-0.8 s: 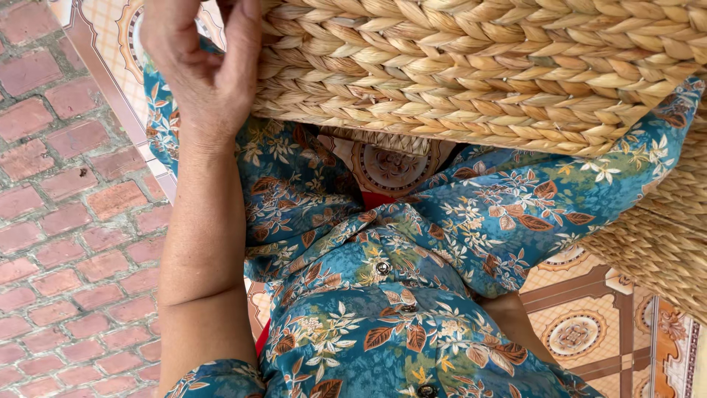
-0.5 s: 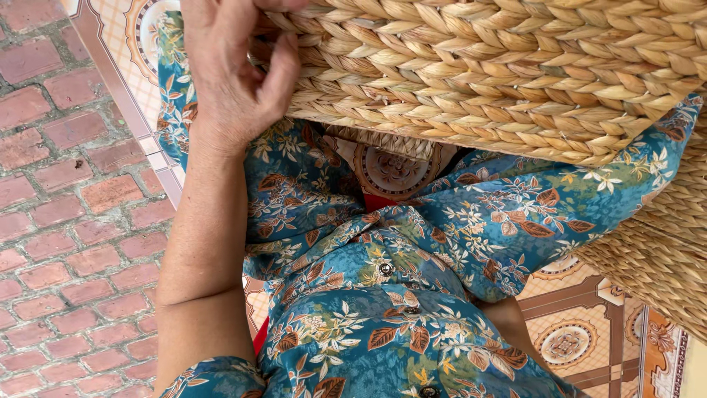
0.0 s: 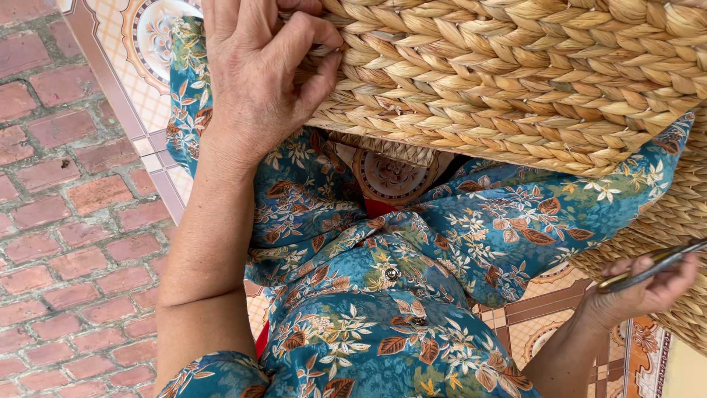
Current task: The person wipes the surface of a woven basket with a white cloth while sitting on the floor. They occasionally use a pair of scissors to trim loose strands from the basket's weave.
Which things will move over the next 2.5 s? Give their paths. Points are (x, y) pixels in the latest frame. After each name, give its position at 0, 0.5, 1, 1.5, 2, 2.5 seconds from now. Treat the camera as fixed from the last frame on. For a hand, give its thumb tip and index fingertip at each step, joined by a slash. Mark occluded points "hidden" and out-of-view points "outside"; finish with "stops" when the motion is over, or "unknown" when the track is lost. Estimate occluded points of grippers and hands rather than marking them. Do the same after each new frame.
woven straw basket: (492, 80) (489, 76) (487, 67) (482, 71) (481, 73) (481, 66)
metal scissors: (661, 262) (440, 88) (426, 82) (423, 76) (418, 77) (413, 99)
left hand: (319, 59)/(318, 46) (328, 50)/(325, 37) (331, 51)/(327, 34) (332, 52)/(328, 35) (332, 53)/(331, 36) (289, 13)/(282, 12)
right hand: (645, 256)/(680, 247) (468, 128)/(476, 79) (458, 134)/(454, 74) (463, 122)/(455, 67) (450, 124)/(445, 65) (449, 137)/(447, 83)

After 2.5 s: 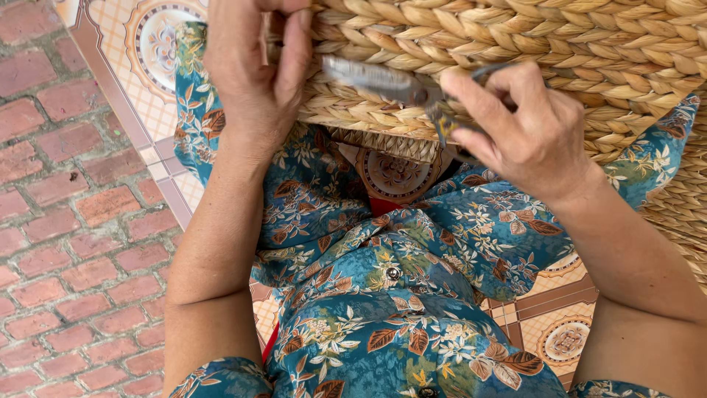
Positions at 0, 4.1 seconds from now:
woven straw basket: (486, 57) (424, 69)
metal scissors: (418, 94) outside
left hand: (292, 12)/(286, 11) outside
right hand: (455, 131)/(452, 76) outside

